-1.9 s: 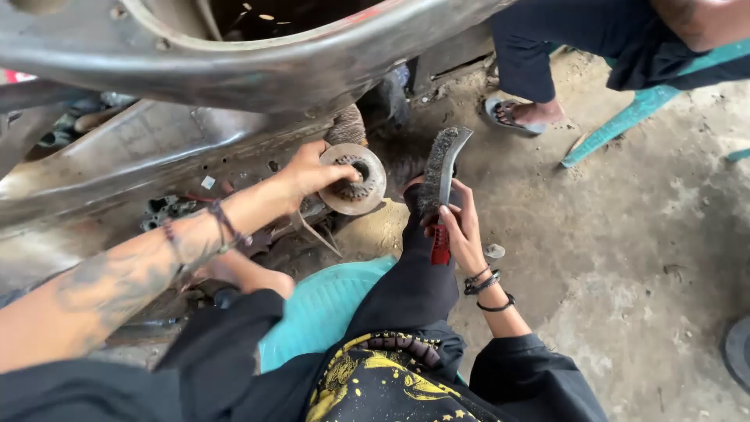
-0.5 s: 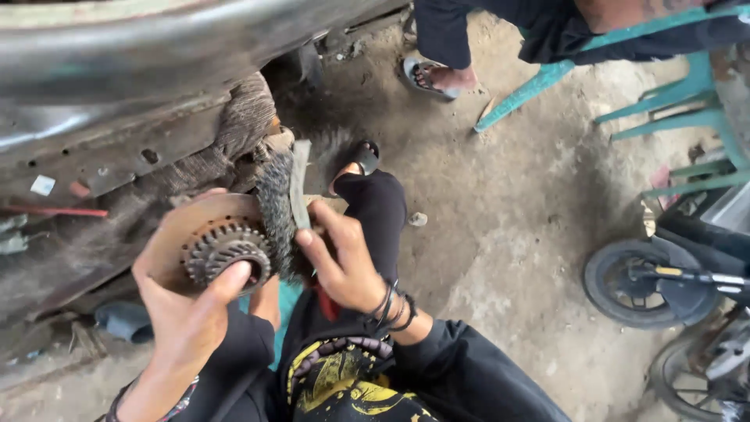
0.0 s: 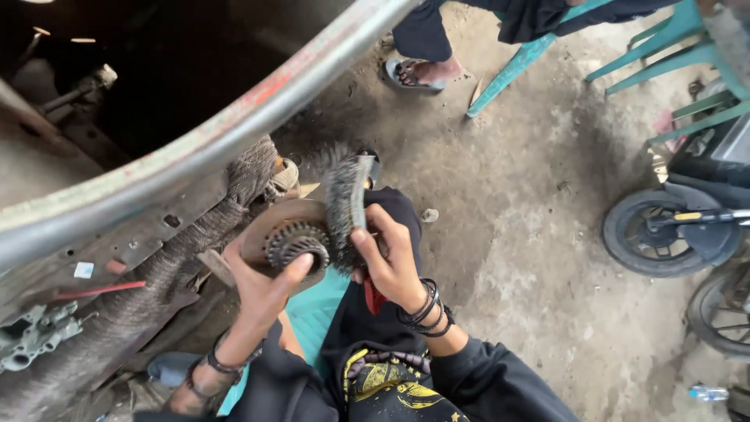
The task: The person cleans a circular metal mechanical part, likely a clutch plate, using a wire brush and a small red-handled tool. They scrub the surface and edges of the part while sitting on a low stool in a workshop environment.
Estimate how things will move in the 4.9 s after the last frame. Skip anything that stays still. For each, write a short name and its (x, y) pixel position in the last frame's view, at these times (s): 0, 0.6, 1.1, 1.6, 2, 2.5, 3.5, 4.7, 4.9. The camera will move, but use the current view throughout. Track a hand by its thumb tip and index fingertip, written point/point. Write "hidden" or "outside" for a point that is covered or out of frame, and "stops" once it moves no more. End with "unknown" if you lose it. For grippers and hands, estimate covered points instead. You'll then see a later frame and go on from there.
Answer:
round metal clutch plate with gear: (291, 244) (278, 233) (286, 254) (282, 246) (280, 253) (282, 252) (308, 251) (271, 242) (278, 240)
wire brush with red handle: (355, 223) (340, 240) (348, 208) (339, 224) (343, 210) (341, 242) (361, 226) (365, 241) (373, 231)
left hand: (319, 251)/(294, 207) (295, 246)/(259, 214) (328, 260)/(287, 221) (309, 255)/(271, 219) (321, 264)/(278, 224) (317, 263)/(278, 224) (344, 261)/(321, 229) (223, 242)/(267, 199) (228, 240)/(261, 187)
right hand: (366, 225)/(359, 231) (334, 250)/(339, 258) (349, 215)/(355, 221) (338, 238)/(342, 246) (345, 217)/(353, 226) (340, 250)/(345, 259) (364, 225)/(368, 222) (370, 229)/(359, 213) (378, 217)/(366, 203)

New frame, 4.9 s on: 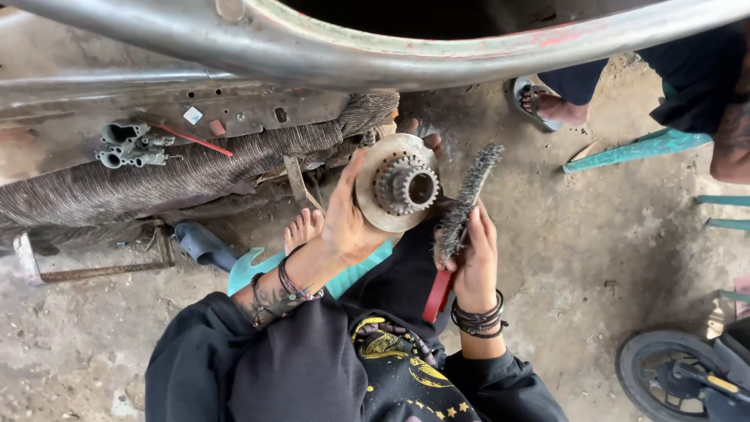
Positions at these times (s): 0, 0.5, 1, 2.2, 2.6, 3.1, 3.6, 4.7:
round metal clutch plate with gear: (398, 183) (416, 178) (411, 177) (403, 171) (415, 186) (415, 178) (419, 184) (406, 183)
wire brush with red handle: (461, 223) (498, 198) (490, 179) (447, 198) (463, 191) (461, 220) (496, 199) (454, 196)
left hand: (361, 157)/(410, 128) (374, 171)/(403, 162) (426, 216)/(412, 175) (428, 189)/(405, 147) (442, 209)/(421, 157) (378, 136)/(405, 152) (427, 210)/(404, 159) (423, 205)/(411, 171)
right hand: (476, 214)/(467, 195) (514, 190)/(508, 173) (500, 178)/(494, 162) (439, 205)/(439, 213) (456, 192)/(450, 201) (470, 209)/(470, 196) (506, 194)/(498, 189) (449, 199)/(448, 206)

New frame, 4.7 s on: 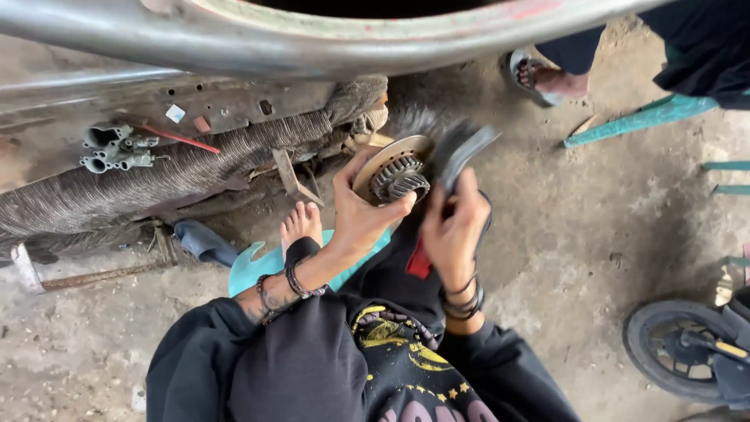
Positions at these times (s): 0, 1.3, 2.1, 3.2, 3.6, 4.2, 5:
round metal clutch plate with gear: (395, 171) (392, 165) (394, 171) (393, 168) (367, 139) (379, 161) (380, 182)
wire brush with red handle: (446, 182) (427, 203) (437, 195) (446, 188) (412, 214) (473, 210) (468, 211)
left hand: (414, 194)/(400, 159) (412, 189)/(395, 154) (412, 196)/(394, 159) (411, 192)/(393, 157) (385, 165)/(335, 139) (390, 173)/(365, 143) (384, 209)/(355, 159)
right hand: (441, 186)/(440, 193) (419, 205)/(423, 213) (427, 202)/(431, 207) (439, 195)/(432, 194) (408, 217)/(410, 222) (482, 205)/(472, 206) (472, 215)/(466, 213)

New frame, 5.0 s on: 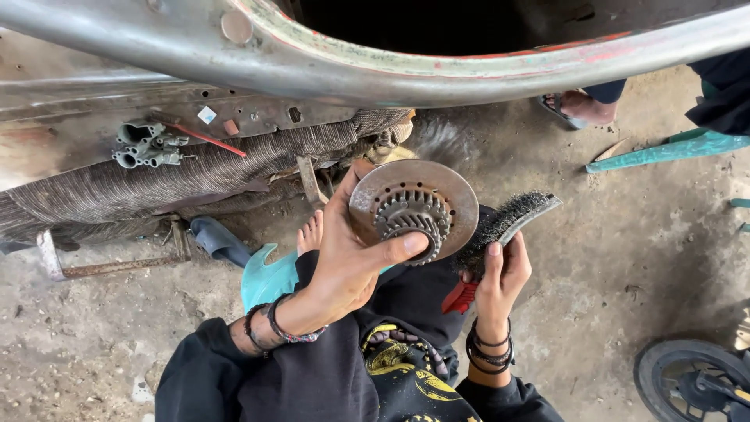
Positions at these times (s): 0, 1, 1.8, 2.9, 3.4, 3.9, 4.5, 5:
round metal clutch plate with gear: (414, 211) (429, 189) (429, 202) (423, 183) (433, 195) (369, 189) (315, 176) (377, 170)
wire brush with red handle: (492, 238) (508, 214) (503, 204) (477, 228) (348, 164) (293, 106) (301, 106) (301, 106)
small red toothbrush: (210, 140) (210, 140) (210, 140) (210, 140) (210, 140) (210, 140) (178, 120) (426, 135)
left hand: (418, 240)/(388, 184) (447, 220)/(419, 156) (457, 224)/(420, 189) (350, 153)/(409, 153) (375, 166)/(390, 155) (304, 164)/(366, 147) (240, 162)/(318, 133) (335, 148)/(375, 141)
right hand: (497, 243)/(489, 239) (522, 209)/(514, 185) (500, 205)/(496, 217) (488, 224)/(478, 234) (390, 173)/(384, 153) (316, 111)/(299, 106) (232, 144)/(200, 130) (432, 145)/(418, 148)

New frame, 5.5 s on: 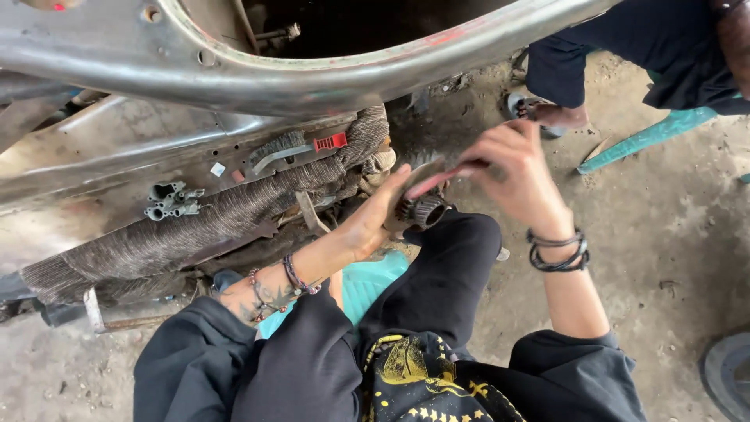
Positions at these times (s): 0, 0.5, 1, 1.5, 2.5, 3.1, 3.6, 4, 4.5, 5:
round metal clutch plate with gear: (418, 197) (381, 201) (333, 192) (348, 191) (344, 196) (348, 198) (357, 204) (363, 208) (371, 220) (375, 223)
small red toothbrush: (457, 172) (473, 114) (361, 238) (384, 230) (379, 233) (385, 229) (409, 222) (416, 207) (420, 212) (418, 205)
left hand: (411, 169)/(433, 175) (358, 172)/(404, 160) (282, 176)/(342, 168) (309, 177)/(353, 159) (295, 186)/(353, 154) (300, 188)/(371, 164) (317, 197)/(373, 173) (330, 201)/(376, 183) (340, 204)/(390, 192) (351, 203)/(384, 194)
right hand: (457, 172)/(462, 161) (474, 110)/(485, 117) (375, 242)/(362, 229) (390, 236)/(379, 230) (385, 253)/(377, 236) (395, 240)/(394, 245) (420, 224)/(420, 225) (428, 214)/(428, 223) (424, 204)/(438, 212) (420, 197)/(431, 204)

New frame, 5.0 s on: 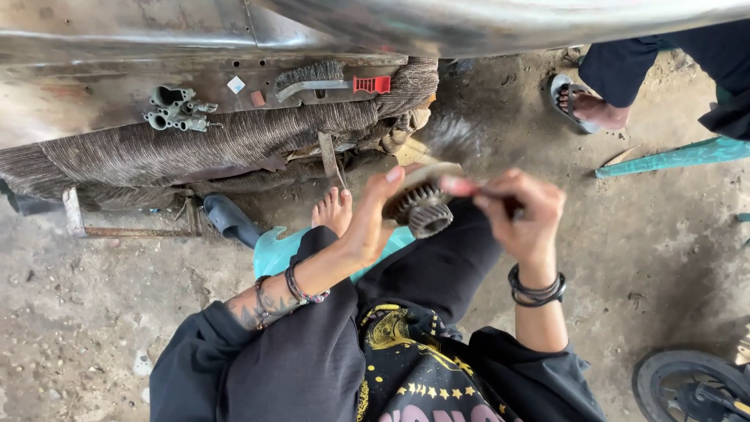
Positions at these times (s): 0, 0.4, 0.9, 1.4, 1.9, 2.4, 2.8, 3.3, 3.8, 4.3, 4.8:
round metal clutch plate with gear: (422, 198) (430, 203) (429, 201) (427, 201) (444, 204) (433, 217) (438, 207) (429, 199) (393, 164) (396, 162) (380, 169)
small red toothbrush: (478, 191) (483, 186) (483, 183) (491, 179) (527, 157) (495, 181) (514, 167) (488, 173) (425, 211) (411, 214) (429, 210)
left hand: (405, 172)/(435, 167) (416, 184)/(451, 175) (414, 183)/(449, 170) (419, 180)/(452, 163) (424, 181)/(457, 164) (409, 187)/(466, 174) (404, 184)/(460, 172) (382, 180)/(452, 153) (351, 144)/(397, 129) (365, 141)/(405, 174) (347, 141)/(399, 112)
right hand: (480, 182)/(489, 193) (479, 177)/(484, 177) (481, 178)/(486, 176) (484, 178)/(491, 175) (460, 189)/(484, 195) (467, 193)/(454, 214) (448, 186)/(478, 207) (472, 177)/(512, 180) (421, 208)/(438, 215) (406, 215)/(421, 228) (427, 206)/(440, 220)

